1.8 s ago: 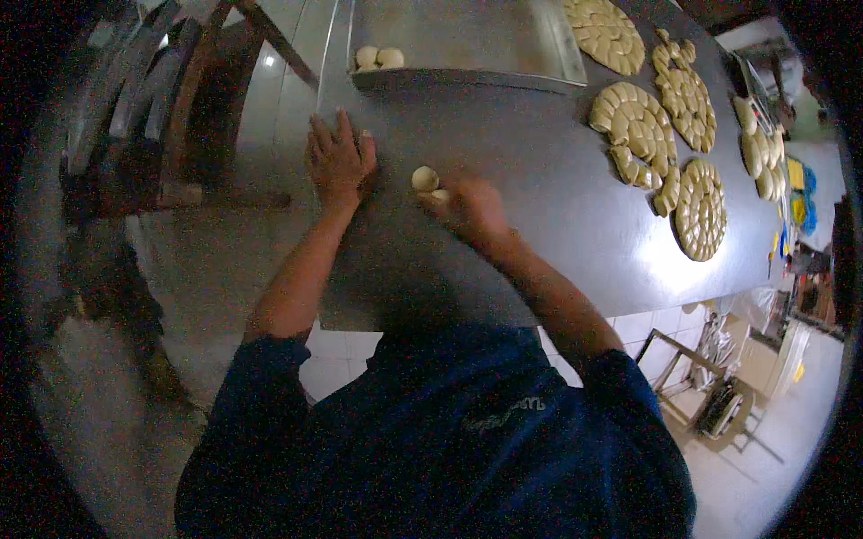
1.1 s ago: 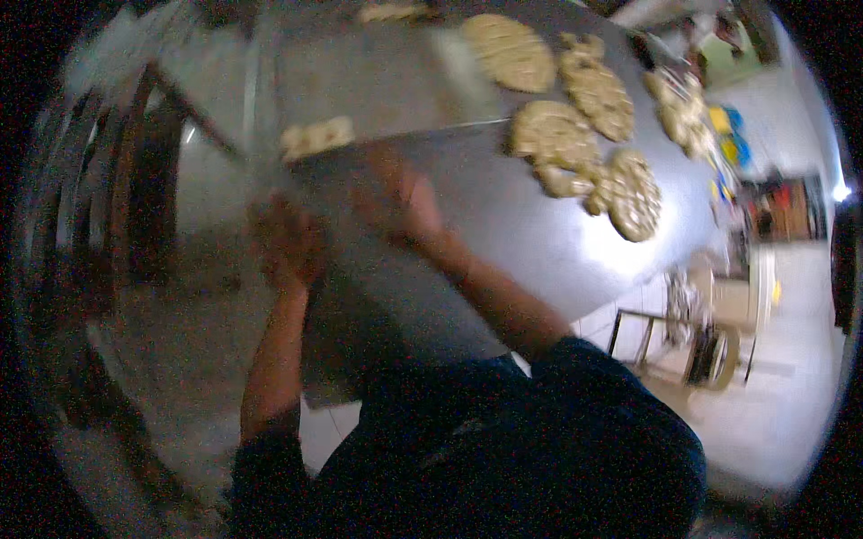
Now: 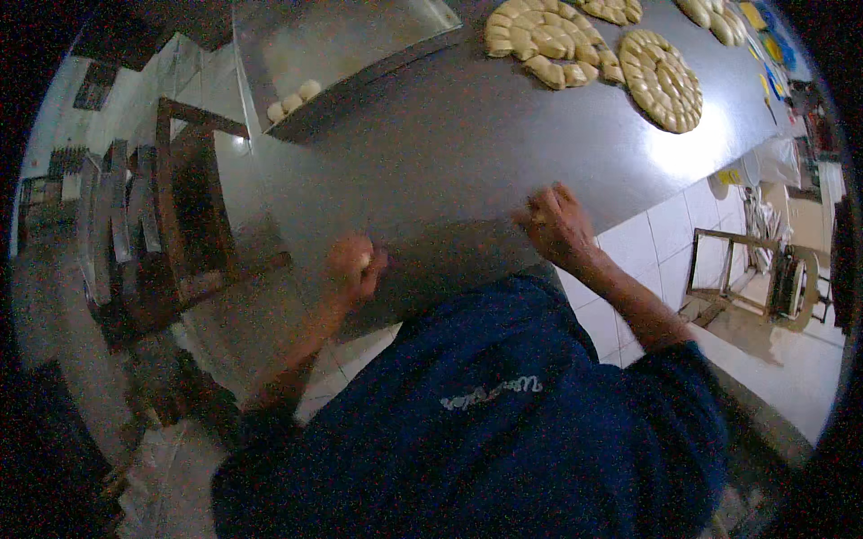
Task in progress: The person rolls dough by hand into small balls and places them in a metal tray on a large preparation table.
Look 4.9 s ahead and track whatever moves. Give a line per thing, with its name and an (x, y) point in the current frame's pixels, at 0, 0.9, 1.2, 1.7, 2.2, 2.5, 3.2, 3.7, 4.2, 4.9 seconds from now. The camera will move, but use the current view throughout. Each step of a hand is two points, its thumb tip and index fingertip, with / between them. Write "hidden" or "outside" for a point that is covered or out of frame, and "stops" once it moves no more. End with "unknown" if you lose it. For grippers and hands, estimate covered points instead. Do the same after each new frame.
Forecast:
small dough ball: (364, 260) (345, 166) (332, 196) (364, 207) (351, 195) (322, 73) stops
small dough ball: (538, 216) (525, 104) (522, 126) (519, 155) (531, 137) (483, 153) (389, 106) (326, 83) stops
small dough ball: hidden hidden hidden hidden hidden hidden hidden (542, 57) (351, 239) (329, 201)
small dough ball: hidden hidden hidden hidden hidden hidden hidden (559, 66) (529, 197) (512, 144)
left hand: (382, 243)/(367, 233) (367, 203)/(362, 196) (347, 188)/(343, 183) (375, 185)/(369, 185) (361, 187)/(353, 178) (275, 175)/(263, 170) (319, 179)/(285, 167) (298, 178)/(265, 171) (365, 266)/(348, 252) (346, 194)/(341, 191)
right hand: (514, 226)/(522, 197) (508, 109)/(510, 97) (507, 127)/(507, 113) (502, 148)/(506, 134) (512, 137)/(516, 125) (458, 160)/(464, 143) (335, 85)/(339, 46) (527, 76)/(534, 65) (520, 189)/(522, 170) (497, 146)/(499, 136)

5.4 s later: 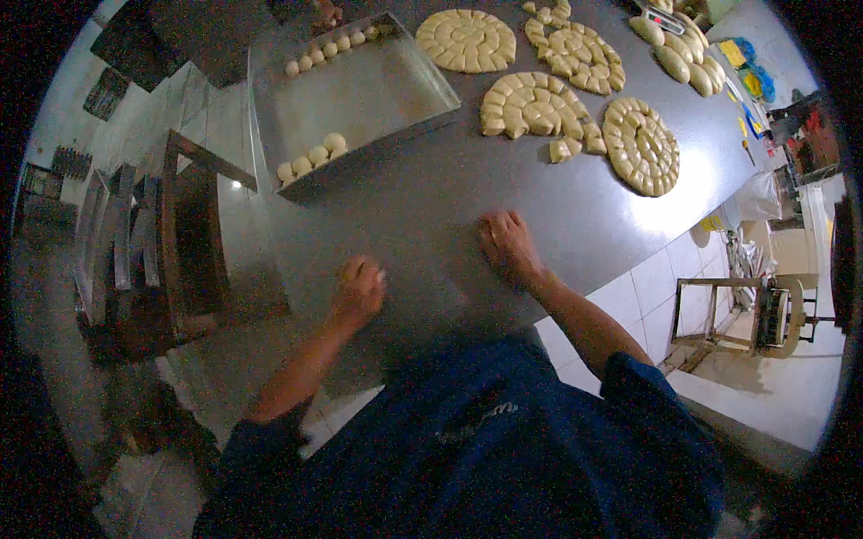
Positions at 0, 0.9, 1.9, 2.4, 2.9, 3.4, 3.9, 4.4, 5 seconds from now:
small dough ball: (364, 278) (348, 137) stops
small dough ball: (500, 237) (374, 273) (355, 146) stops
small dough ball: hidden hidden (565, 141) (346, 323) (326, 287) (366, 290) (326, 257) (335, 278) (363, 132)
small dough ball: hidden hidden (581, 146) (530, 246) (531, 211) (515, 235) (534, 190) (511, 217) (369, 153)
left hand: (376, 267)/(372, 263) (311, 246)/(286, 236) (316, 243)/(287, 231) (359, 300)/(351, 297) (348, 270)/(342, 267) (366, 268)/(361, 267) (339, 255)/(334, 257) (296, 262)/(283, 248) (315, 255)/(285, 243)
right hand: (487, 220)/(488, 210) (371, 267)/(377, 247) (549, 136)/(569, 143) (512, 257)/(522, 248) (501, 213)/(508, 198) (509, 217)/(512, 207) (515, 196)/(517, 185) (500, 217)/(502, 207) (356, 146)/(369, 140)

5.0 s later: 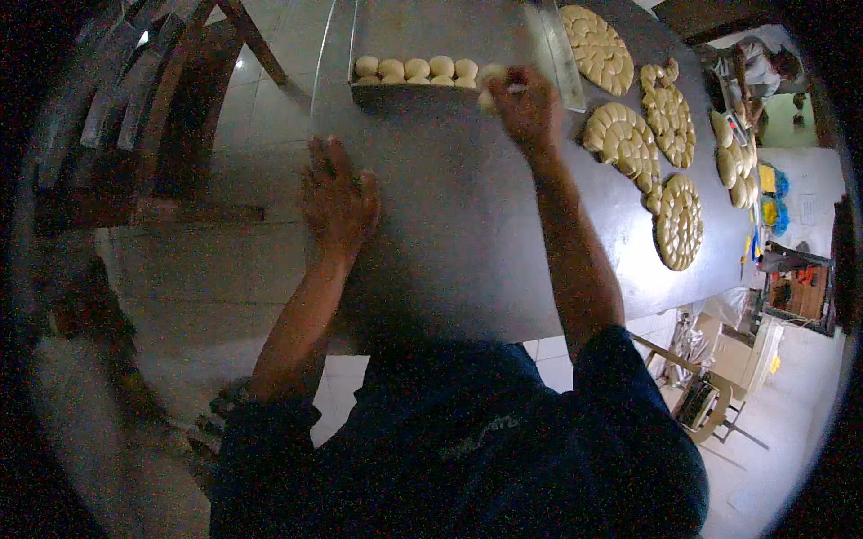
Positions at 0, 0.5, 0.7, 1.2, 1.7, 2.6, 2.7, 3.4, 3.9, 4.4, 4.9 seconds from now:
small dough ball: (488, 100) (500, 92) stops
small dough ball: hidden hidden hidden (629, 219) (405, 264) (398, 247) (401, 194) (434, 201) (402, 214) (483, 150) (561, 95)
small dough ball: hidden hidden (665, 220) (636, 221) (597, 273) (595, 252) (619, 226) (621, 225) (413, 225) (473, 157) (530, 95)
left hand: (364, 172)/(331, 142) (355, 172)/(323, 143) (357, 165)/(326, 136) (447, 194)/(432, 172) (405, 250)/(397, 232) (392, 221)/(385, 215) (396, 185)/(389, 181) (410, 187)/(400, 167) (354, 169)/(328, 142) (369, 174)/(338, 143) (352, 168)/(325, 139)
right hand: (480, 85)/(490, 86) (479, 79)/(499, 64) (612, 161)/(615, 156) (598, 210)/(601, 207) (580, 257)/(596, 253) (585, 234)/(587, 223) (596, 214)/(600, 206) (602, 214)/(607, 208) (421, 211)/(431, 190) (506, 79)/(527, 71) (593, 161)/(602, 152)

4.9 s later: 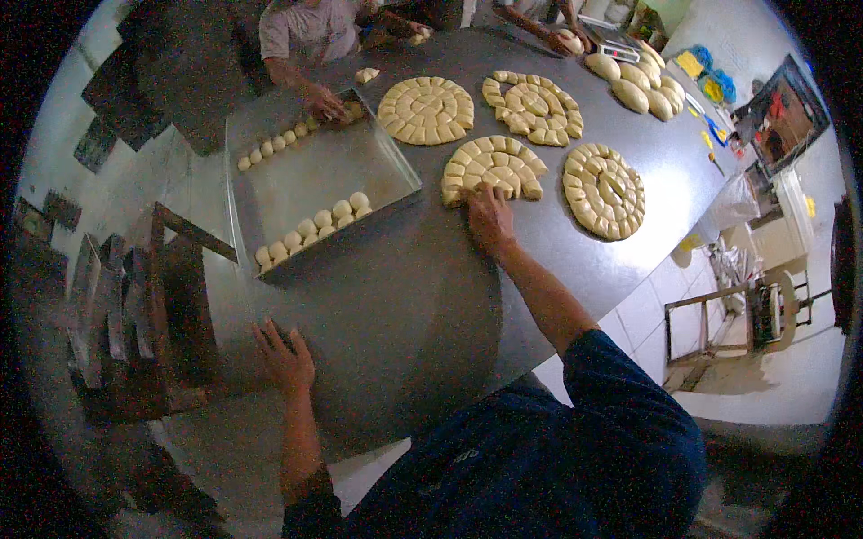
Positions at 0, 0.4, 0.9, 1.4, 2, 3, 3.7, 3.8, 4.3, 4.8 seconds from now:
small dough ball: hidden hidden (358, 356) (350, 340) (321, 377) (314, 345) (332, 340) (334, 339) (337, 318) (368, 192)
small dough ball: hidden hidden (444, 345) (474, 287) (538, 285) (543, 251) (536, 247) (527, 268) (350, 338) (375, 203)
small dough piece: hidden (451, 205) (368, 341) (441, 268) (470, 260) stops
left hand: (292, 334)/(266, 323) (279, 346)/(257, 335) (353, 327)/(351, 321) (359, 328)/(356, 333) (337, 357)/(325, 349) (331, 328)/(326, 329) (323, 327)/(313, 317) (295, 326)/(278, 315) (295, 329)/(265, 321) (298, 328)/(266, 321)
right hand: (468, 209)/(471, 195) (447, 219)/(450, 217) (420, 358)/(413, 334) (471, 306)/(467, 296) (523, 271)/(531, 263) (528, 248)/(529, 237) (523, 248)/(525, 240) (518, 258)/(521, 252) (338, 315)/(343, 302) (412, 201)/(425, 184)

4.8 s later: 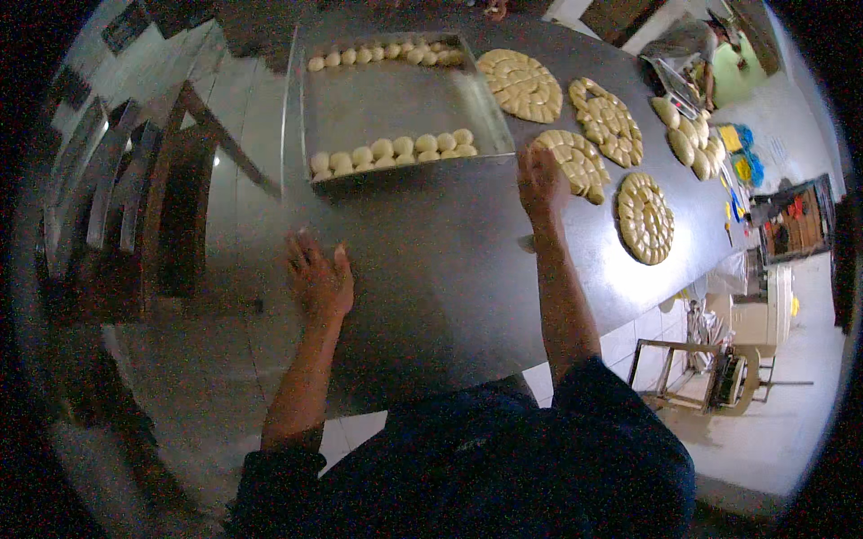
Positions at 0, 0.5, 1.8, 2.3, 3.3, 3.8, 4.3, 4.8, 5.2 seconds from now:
small dough piece: (529, 243) (560, 201) (385, 298) (339, 276) (341, 285) (498, 139) (494, 139) stops
small dough piece: (556, 185) (558, 186) (529, 283) (554, 245) (537, 249) (493, 153) stops
left hand: (341, 248)/(305, 229) (332, 248)/(299, 232) (401, 284)/(394, 277) (367, 271)/(360, 264) (267, 236)/(249, 223) (351, 194)/(299, 179) (368, 203)/(316, 181) (385, 243)/(341, 215) (390, 255)/(349, 225)
right hand: (511, 164)/(524, 154) (553, 195)/(553, 195) (515, 277)/(524, 271) (528, 231)/(533, 227) (507, 252)/(511, 249) (483, 145)/(490, 140) (475, 154)/(485, 134) (593, 210)/(596, 214) (591, 209)/(587, 212)

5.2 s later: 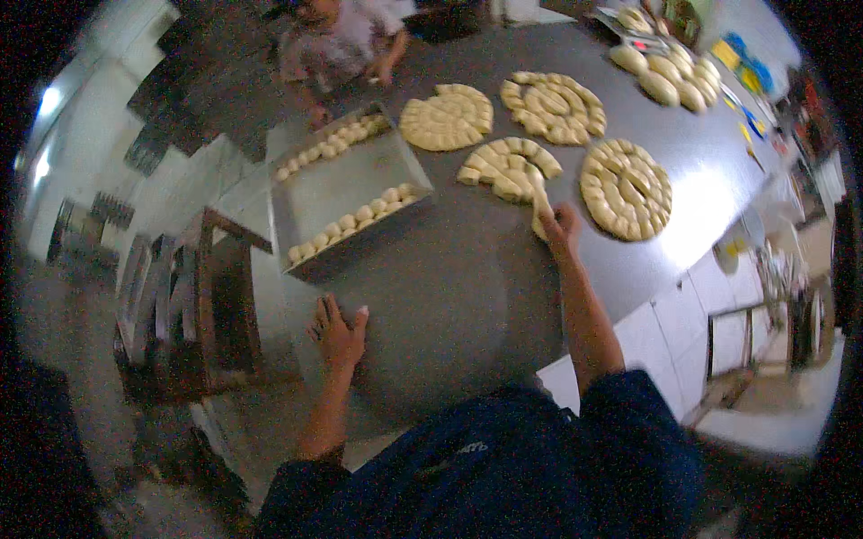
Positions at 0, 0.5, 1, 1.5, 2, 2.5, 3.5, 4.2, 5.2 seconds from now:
small dough piece: (538, 193) (368, 339) (355, 399) (355, 302) (350, 365) (368, 311) (365, 329) (435, 182) (415, 183)
small dough piece: (542, 224) (489, 315) (552, 344) (538, 246) (544, 287) (535, 248) (408, 320) hidden (423, 197)
cut dough pieces: hidden hidden hidden hidden (548, 165) (548, 165) (548, 165) (548, 165) (560, 219)
left hand: (364, 312)/(329, 297) (350, 305)/(365, 315) (355, 332)/(345, 326) (373, 302)/(369, 303) (366, 347)/(363, 345) (376, 310)/(371, 311) (327, 292)/(306, 285) (339, 293)/(307, 287) (334, 302)/(314, 290)
right hand: (544, 206)/(546, 209) (465, 324)/(468, 314) (548, 329)/(549, 310) (527, 262)/(539, 258) (525, 273)/(527, 262) (524, 259)/(530, 249) (409, 318)/(414, 303) (426, 183)/(432, 172) (552, 221)/(556, 216)

